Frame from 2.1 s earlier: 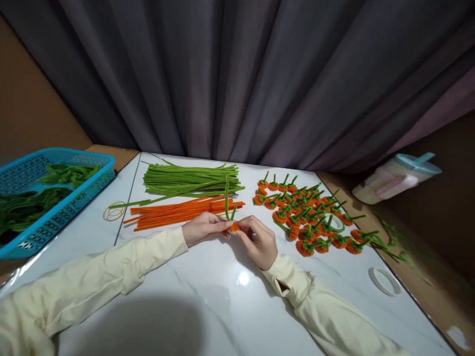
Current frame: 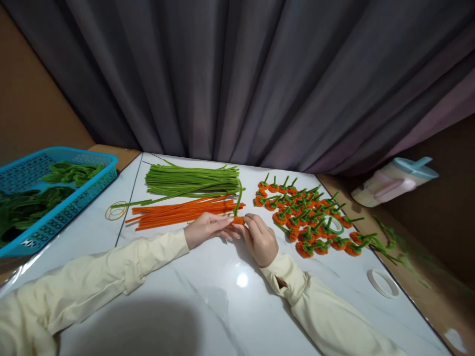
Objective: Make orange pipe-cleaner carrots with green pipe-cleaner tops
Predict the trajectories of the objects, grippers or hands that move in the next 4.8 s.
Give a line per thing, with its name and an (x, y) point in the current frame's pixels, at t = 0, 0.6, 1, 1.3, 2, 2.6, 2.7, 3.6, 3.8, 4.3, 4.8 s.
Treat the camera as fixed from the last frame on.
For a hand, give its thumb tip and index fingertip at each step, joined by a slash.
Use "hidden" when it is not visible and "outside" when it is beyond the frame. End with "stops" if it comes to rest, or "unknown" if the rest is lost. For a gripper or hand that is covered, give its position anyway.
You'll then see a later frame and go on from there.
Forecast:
orange pipe-cleaner carrot with green stem: (238, 221) (233, 223) (233, 228) (235, 220) (233, 226) (233, 226) (233, 228) (232, 223) (232, 224) (227, 221) (230, 219)
left hand: (233, 218)/(240, 228) (233, 219)/(233, 225) (233, 221)/(232, 230) (233, 219)/(231, 216) (236, 226)/(235, 229) (233, 221)/(234, 224) (233, 224)/(233, 229) (231, 216)/(233, 219) (232, 217)/(234, 220) (230, 215)/(228, 214) (233, 226)/(237, 211)

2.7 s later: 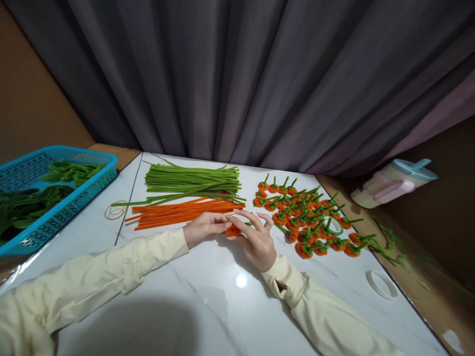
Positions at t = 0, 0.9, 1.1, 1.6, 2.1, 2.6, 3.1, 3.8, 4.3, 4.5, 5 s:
orange pipe-cleaner carrot with green stem: (232, 228) (232, 224) (231, 224) (227, 222) (230, 219) (230, 222) (231, 223) (237, 219) stops
left hand: (233, 224)/(233, 229) (231, 216)/(233, 220) (232, 217)/(234, 221) (230, 215)/(228, 214) (233, 226)/(236, 211) (231, 229)/(236, 217) (233, 231)/(237, 214) (227, 223)/(234, 218) (227, 222)/(231, 223) stops
right hand: (238, 230)/(230, 220) (239, 227)/(235, 215) (239, 227)/(234, 221) (240, 226)/(235, 224) (242, 225)/(238, 223) (246, 228)/(236, 226) (249, 229)/(237, 228) (254, 222)/(244, 223) stops

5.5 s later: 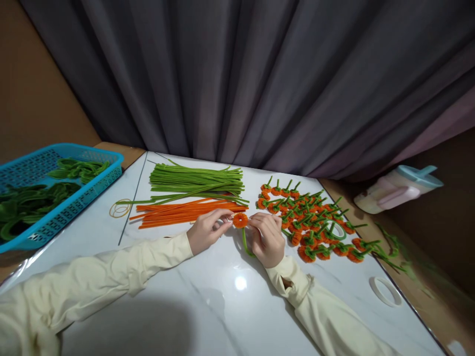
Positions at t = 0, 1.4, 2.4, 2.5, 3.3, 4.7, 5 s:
orange pipe-cleaner carrot with green stem: (240, 221) (241, 237) (245, 253) (248, 253) (249, 256) (233, 304) (216, 314)
left hand: (231, 223)/(234, 216) (239, 237)/(242, 236) (247, 252)/(248, 246) (248, 257)/(250, 246) (244, 263)/(253, 252) (229, 322)/(244, 309) (220, 319)/(224, 300)
right hand: (255, 226)/(248, 226) (250, 254)/(243, 251) (263, 259)/(263, 248) (263, 260)/(255, 250) (260, 251)/(267, 244) (248, 301)/(240, 307) (242, 315)/(224, 316)

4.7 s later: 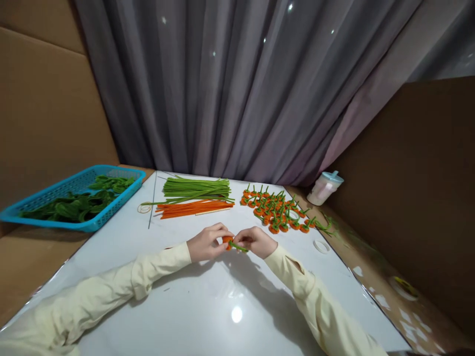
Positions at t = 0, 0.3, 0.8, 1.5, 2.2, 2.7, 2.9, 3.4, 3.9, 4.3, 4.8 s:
orange pipe-cleaner carrot with green stem: (229, 242) (220, 246) (218, 246) (217, 253) (221, 250) (221, 242) (220, 240) (219, 224) (215, 227) stops
left hand: (228, 245)/(235, 242) (223, 242)/(224, 241) (223, 237)/(222, 242) (224, 243)/(218, 249) (223, 247)/(223, 245) (221, 244)/(223, 237) (220, 240)/(221, 234) (219, 222)/(222, 216) (218, 221)/(219, 219) (216, 221)/(219, 218) (215, 220)/(214, 219)
right hand: (238, 243)/(233, 247) (234, 245)/(225, 246) (228, 253)/(221, 248) (230, 256)/(221, 256) (234, 248)/(227, 251) (237, 240)/(237, 232) (233, 243)/(231, 235) (223, 220)/(222, 218) (218, 228)/(221, 230) (222, 224)/(222, 223) (217, 226)/(218, 228)

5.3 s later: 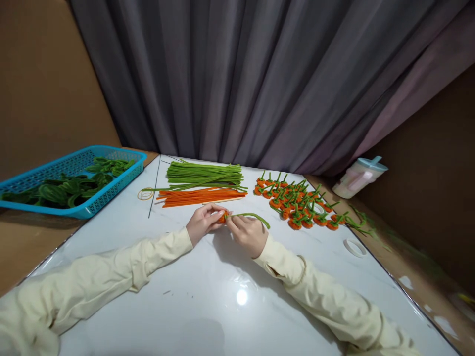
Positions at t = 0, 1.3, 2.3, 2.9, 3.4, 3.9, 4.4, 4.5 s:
orange pipe-cleaner carrot with green stem: (224, 218) (226, 217) (224, 221) (225, 225) (226, 225) (226, 226) stops
left hand: (226, 212)/(224, 211) (227, 216)/(232, 213) (230, 215)/(234, 213) (230, 216)/(235, 221) (231, 219)/(232, 219) (231, 221)/(231, 222) (232, 219)/(229, 227) (232, 219)/(228, 228)
right hand: (230, 223)/(226, 220) (231, 220)/(229, 223) (227, 222)/(232, 230) (228, 225)/(232, 231) (231, 225)/(233, 231) (233, 228)/(231, 232) (235, 232)/(227, 231) (234, 234)/(228, 232)

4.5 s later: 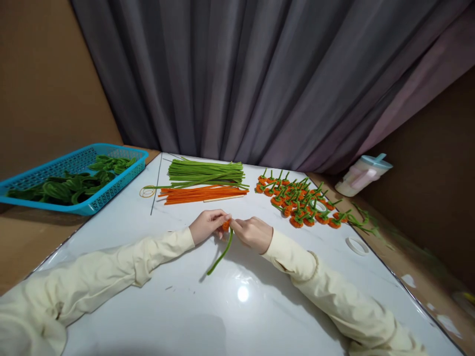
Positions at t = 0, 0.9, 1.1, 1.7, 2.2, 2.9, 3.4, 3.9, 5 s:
orange pipe-cleaner carrot with green stem: (226, 226) (229, 232) (228, 228) (227, 230) (230, 218) (228, 219) (228, 216) (232, 219) (230, 220)
left hand: (233, 216)/(230, 225) (231, 228)/(228, 226) (230, 224)/(225, 223) (235, 225)/(229, 229) (232, 222)/(235, 213) (232, 213)/(230, 225) (230, 211)/(230, 212) (233, 215)/(233, 219) (231, 218)/(231, 213)
right hand: (236, 231)/(230, 229) (234, 232)/(234, 236) (231, 230)/(233, 233) (236, 241)/(228, 238) (231, 221)/(233, 228) (230, 222)/(229, 225) (227, 228)/(227, 209) (227, 226)/(233, 225) (236, 222)/(234, 222)

